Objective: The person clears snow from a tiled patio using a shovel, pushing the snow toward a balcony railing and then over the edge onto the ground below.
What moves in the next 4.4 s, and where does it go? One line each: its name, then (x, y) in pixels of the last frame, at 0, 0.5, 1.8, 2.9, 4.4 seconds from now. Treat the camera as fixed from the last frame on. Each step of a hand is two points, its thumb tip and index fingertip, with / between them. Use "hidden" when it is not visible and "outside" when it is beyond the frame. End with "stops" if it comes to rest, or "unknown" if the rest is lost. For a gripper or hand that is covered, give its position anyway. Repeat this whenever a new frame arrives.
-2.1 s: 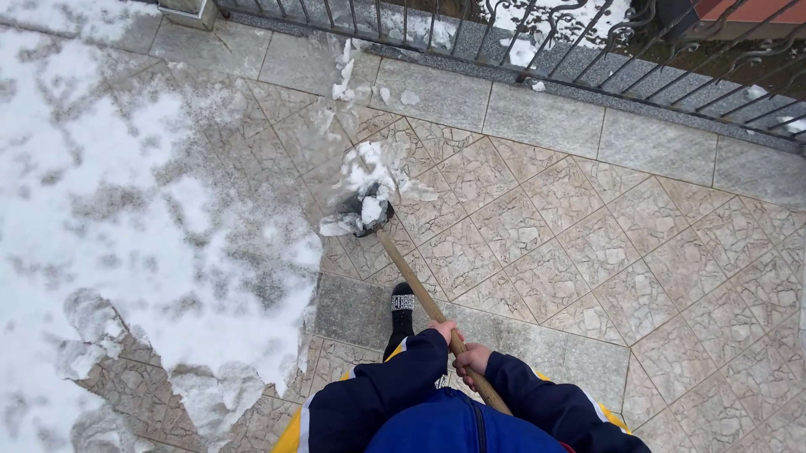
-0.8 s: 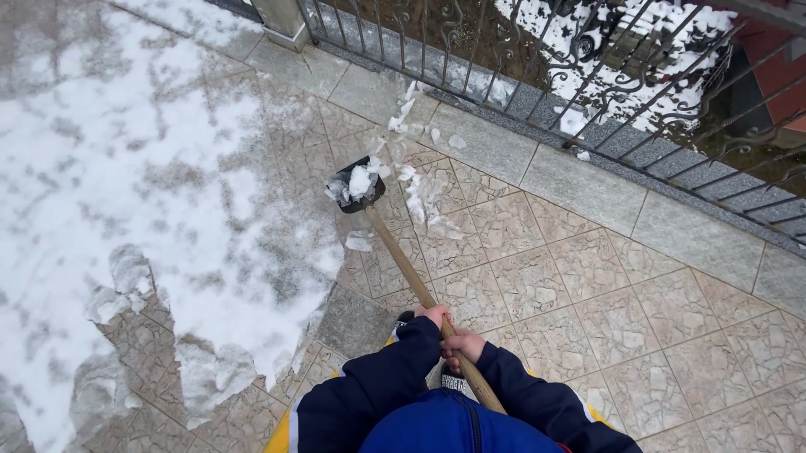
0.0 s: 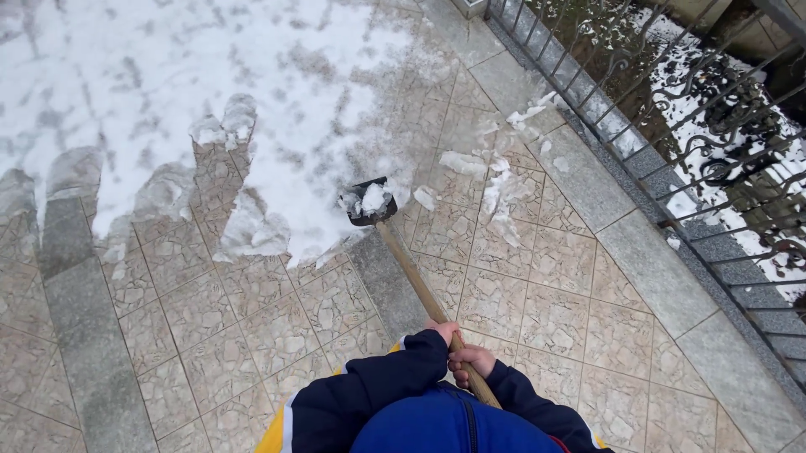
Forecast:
shovel with wooden handle and black blade: (411, 271) (321, 317) (136, 402) outside outside
left hand: (459, 330)/(456, 337) (385, 364)/(378, 367) (210, 361)/(217, 369) outside outside
right hand: (449, 356)/(455, 358) (378, 388)/(385, 388) (218, 382)/(221, 379) outside outside

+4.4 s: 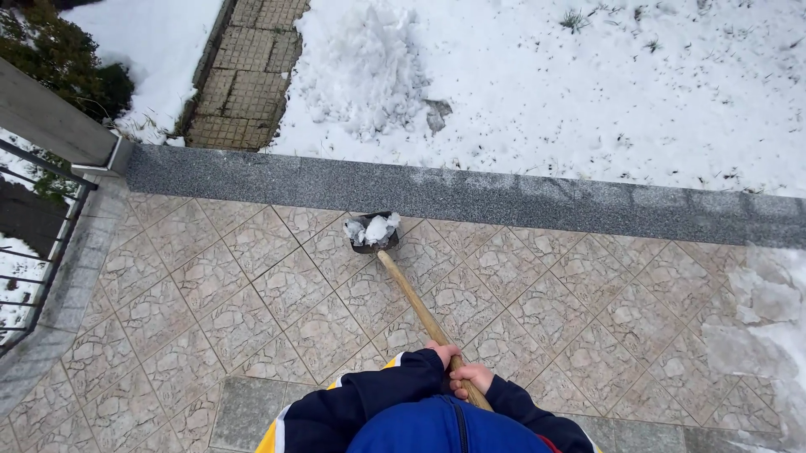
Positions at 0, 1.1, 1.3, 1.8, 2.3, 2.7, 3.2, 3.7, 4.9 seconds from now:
shovel with wooden handle and black blade: (412, 294) (424, 147) (416, 127) (407, 76) (426, 2) outside outside outside (448, 118)
left hand: (459, 351)/(446, 352) (468, 182)/(454, 190) (455, 162)/(445, 170) (439, 108)/(433, 113) (452, 44)/(450, 45) outside (407, 18)/(408, 23) (409, 9)/(403, 18) (405, 152)/(398, 155)
right hand: (450, 374)/(455, 376) (462, 195)/(463, 196) (448, 174)/(452, 177) (432, 126)/(431, 129) (440, 41)/(447, 43) outside (392, 14)/(397, 20) (395, 22)/(396, 23) (383, 140)/(383, 141)

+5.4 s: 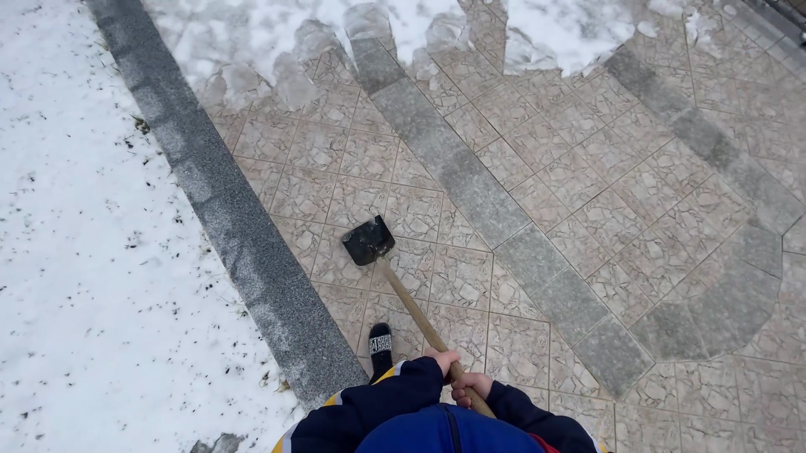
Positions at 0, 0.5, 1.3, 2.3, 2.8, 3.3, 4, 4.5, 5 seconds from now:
shovel with wooden handle and black blade: (407, 299) (460, 256) (545, 212) (597, 113) (631, 69) (656, 37) outside outside outside
left hand: (459, 355)/(447, 356) (480, 328)/(464, 323) (563, 269)/(548, 267) (606, 152)/(596, 154) (644, 103)/(629, 107) (673, 63)/(666, 76) (665, 5)/(655, 19) outside outside
right hand: (453, 385)/(450, 383) (457, 348)/(457, 347) (535, 287)/(532, 288) (585, 168)/(586, 171) (626, 120)/(627, 122) (658, 80)/(661, 82) (653, 19)/(654, 21) outside outside

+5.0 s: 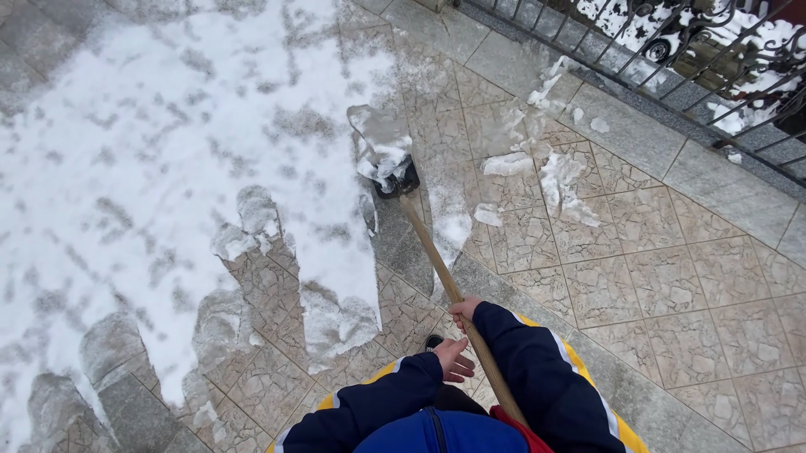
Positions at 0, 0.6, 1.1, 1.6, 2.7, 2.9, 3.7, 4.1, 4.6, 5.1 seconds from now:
shovel with wooden handle and black blade: (435, 257) (439, 305) (450, 374) outside (467, 381) (469, 344) (498, 209) (491, 192) (477, 172) (458, 151)
left hand: (466, 334)/(464, 347) (465, 357)/(470, 375) outside/(462, 449) outside outside (495, 432)/(479, 419) (550, 261)/(531, 264) (544, 231)/(524, 240) (526, 222)/(512, 229) (511, 209)/(504, 214)
right hand: (449, 311)/(456, 317) (460, 409)/(467, 411) outside outside outside outside (540, 292)/(542, 288) (535, 263)/(536, 258) (521, 250)/(520, 244) (507, 224)/(509, 222)

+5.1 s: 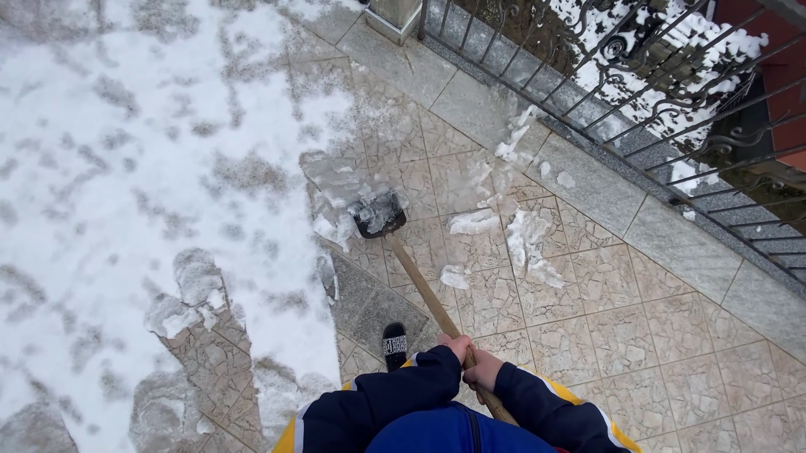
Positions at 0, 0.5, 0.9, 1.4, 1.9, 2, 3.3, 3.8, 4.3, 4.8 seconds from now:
shovel with wooden handle and black blade: (417, 277) (414, 272) (411, 275) (409, 282) (418, 349) (410, 375) outside outside outside outside
left hand: (472, 347)/(465, 350) (465, 341)/(453, 342) (460, 340)/(448, 342) (466, 347)/(462, 353) (483, 381)/(487, 398) (477, 393)/(484, 409) outside outside outside outside
right hand: (467, 383)/(470, 378) (460, 377)/(459, 368) (456, 379)/(455, 366) (464, 398)/(466, 384) (493, 438)/(495, 433) (492, 452)/(504, 452) outside outside outside outside

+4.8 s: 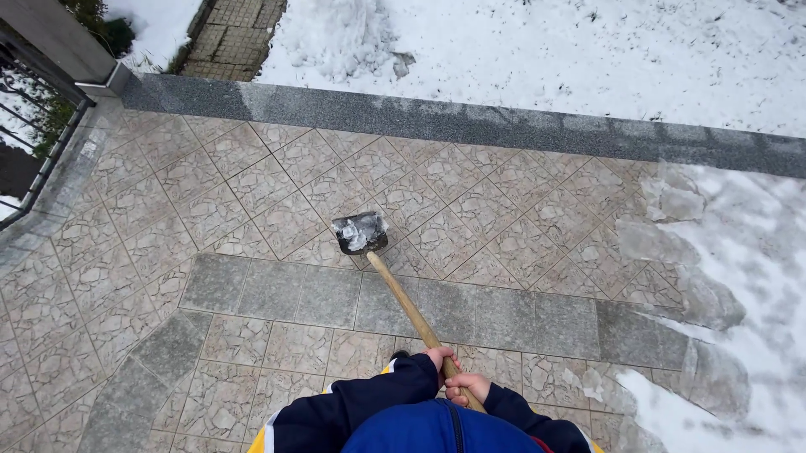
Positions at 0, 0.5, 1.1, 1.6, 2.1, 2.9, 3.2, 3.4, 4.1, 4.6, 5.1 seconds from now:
shovel with wooden handle and black blade: (398, 292) (362, 211) (345, 117) (331, 61) (329, 4) outside outside outside outside outside outside
left hand: (454, 349)/(453, 358) (414, 253)/(411, 258) (396, 152)/(396, 153) (376, 93)/(375, 93) (363, 36)/(361, 36) outside outside outside outside outside outside
right hand: (447, 383)/(450, 381) (410, 281)/(415, 281) (394, 169)/(397, 169) (370, 107)/(371, 105) (360, 50)/(358, 52) outside outside outside outside outside outside

